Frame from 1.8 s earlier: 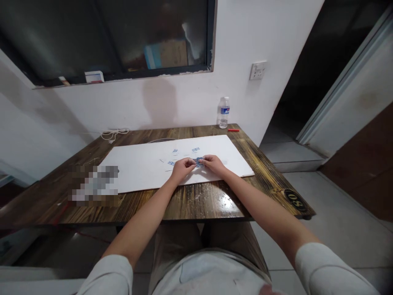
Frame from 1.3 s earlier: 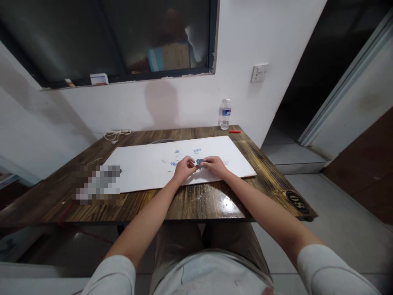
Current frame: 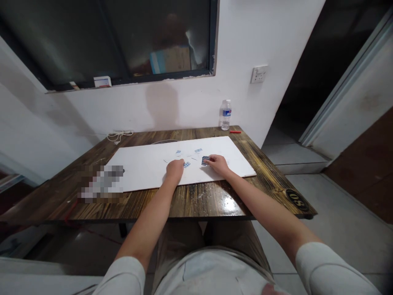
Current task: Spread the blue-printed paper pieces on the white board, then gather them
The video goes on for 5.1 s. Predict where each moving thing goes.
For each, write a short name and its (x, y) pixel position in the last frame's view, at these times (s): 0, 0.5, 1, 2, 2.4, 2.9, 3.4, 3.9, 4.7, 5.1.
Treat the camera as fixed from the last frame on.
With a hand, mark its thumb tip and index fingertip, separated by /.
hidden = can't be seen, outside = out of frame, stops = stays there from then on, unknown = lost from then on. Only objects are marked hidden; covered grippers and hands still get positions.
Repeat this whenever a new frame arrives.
blue-printed paper piece: (187, 165) (188, 165) (189, 165) (193, 168) (192, 172) hidden hidden hidden hidden hidden
left hand: (181, 166)/(184, 165) (184, 167)/(185, 164) (186, 167)/(188, 166) (194, 170)/(196, 169) (190, 164)/(192, 165) (198, 166)/(198, 167) (200, 167)/(200, 165) (201, 166)/(200, 164) (194, 172)/(195, 173) (191, 172)/(194, 176)
right hand: (203, 160)/(211, 165) (203, 160)/(210, 165) (203, 160)/(209, 165) (203, 160)/(209, 165) (202, 161)/(210, 166) (200, 163)/(206, 168) (201, 162)/(204, 166) (200, 162)/(204, 168) (204, 157)/(203, 162) (203, 158)/(203, 164)

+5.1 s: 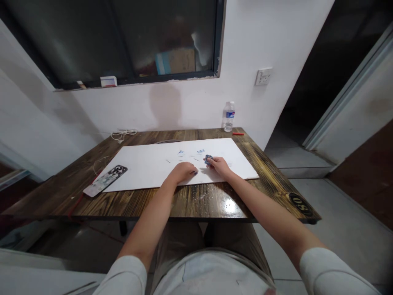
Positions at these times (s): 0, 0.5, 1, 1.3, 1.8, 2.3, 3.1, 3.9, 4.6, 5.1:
blue-printed paper piece: hidden (195, 172) (194, 172) (194, 171) (194, 170) (195, 169) (200, 165) hidden hidden hidden
blue-printed paper piece: (181, 152) (181, 152) (181, 152) (181, 152) (181, 152) (181, 152) (181, 152) (181, 152) (181, 152) (186, 160)
left hand: (193, 172)/(196, 176) (193, 172)/(198, 173) (195, 173)/(199, 168) (195, 173)/(196, 169) (195, 173)/(193, 172) (197, 171)/(196, 169) (201, 164)/(199, 164) (180, 158)/(181, 154) (189, 161)/(184, 155) (187, 161)/(187, 162)

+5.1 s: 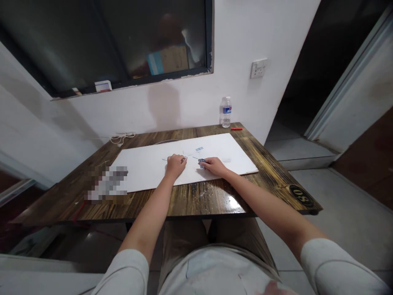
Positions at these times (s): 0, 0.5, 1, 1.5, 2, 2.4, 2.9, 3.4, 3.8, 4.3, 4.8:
blue-printed paper piece: (184, 159) (188, 162) (192, 165) (192, 166) (192, 166) (192, 167) (194, 166) (193, 164) (193, 163) (192, 161) (200, 159)
left hand: (186, 160)/(186, 161) (187, 162)/(187, 161) (193, 165)/(194, 164) (196, 167)/(197, 167) (194, 166)/(195, 165) (192, 168)/(194, 169) (193, 167)/(196, 167) (191, 167)/(196, 164) (192, 166)/(194, 166) (191, 161)/(195, 161) (198, 162)/(202, 161)

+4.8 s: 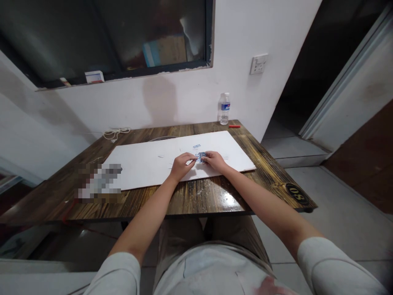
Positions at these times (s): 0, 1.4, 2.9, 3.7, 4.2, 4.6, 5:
stack of blue-printed paper pieces: (203, 157) (191, 154) (184, 152) (190, 155) (192, 157) (183, 152) (184, 152)
left hand: (195, 160)/(199, 159) (193, 155)/(190, 156) (184, 153)/(182, 155) (191, 157)/(189, 158) (193, 160)/(190, 161) (185, 152)/(182, 154) (185, 152)/(182, 154)
right hand: (200, 158)/(202, 160) (199, 152)/(200, 155) (198, 147)/(195, 148) (195, 155)/(193, 154) (193, 159)/(193, 152) (195, 180)/(198, 169) (201, 182)/(202, 173)

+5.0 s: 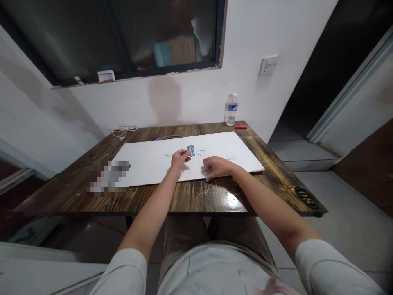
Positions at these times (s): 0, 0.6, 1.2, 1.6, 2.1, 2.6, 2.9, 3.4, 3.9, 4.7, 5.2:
stack of blue-printed paper pieces: (191, 151) (192, 152) (200, 156) (198, 156) (195, 153) (196, 153) (197, 155) (201, 159) (193, 152) stops
face-down paper piece: (231, 158) (231, 158) (231, 158) (231, 158) (231, 158) (227, 153) (211, 152) (203, 157) hidden hidden hidden
blue-printed paper piece: (204, 169) (196, 169) (202, 158) hidden hidden hidden hidden hidden hidden hidden hidden
blue-printed paper piece: (200, 155) (200, 155) (200, 155) (200, 155) (200, 155) (200, 155) hidden hidden hidden (202, 163) (203, 162)
left hand: (192, 151)/(189, 152) (194, 152)/(191, 154) (201, 159)/(198, 160) (199, 157)/(197, 158) (197, 154)/(194, 155) (197, 154)/(194, 155) (198, 156)/(195, 157) (201, 160)/(198, 161) (194, 153)/(191, 155) stops
right hand: (207, 181)/(208, 172) (196, 169)/(199, 171) (199, 160)/(200, 153) (201, 157)/(203, 155) (228, 162)/(231, 158) (224, 156)/(229, 153) (213, 152)/(213, 152) (206, 159)/(202, 159) (205, 157)/(200, 148) (202, 166)/(202, 164) (205, 163)/(203, 164)

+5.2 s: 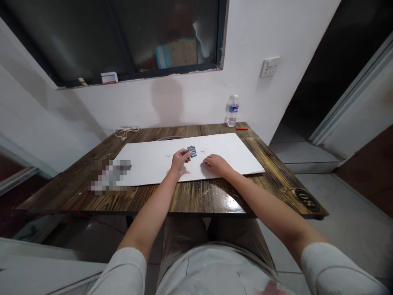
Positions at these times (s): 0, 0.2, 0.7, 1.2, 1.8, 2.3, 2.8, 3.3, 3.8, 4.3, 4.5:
stack of blue-printed paper pieces: (192, 152) (192, 153) (198, 156) (201, 158) (208, 154) stops
left hand: (192, 152)/(189, 154) (194, 153)/(190, 154) (200, 158)/(196, 159) (201, 161)/(199, 160) (174, 156)/(170, 151) (175, 158)/(175, 156) (175, 160)/(176, 160) stops
right hand: (206, 164)/(204, 164) (208, 161)/(206, 162) (204, 156)/(207, 159) (201, 160)/(206, 163) (206, 155)/(211, 159) stops

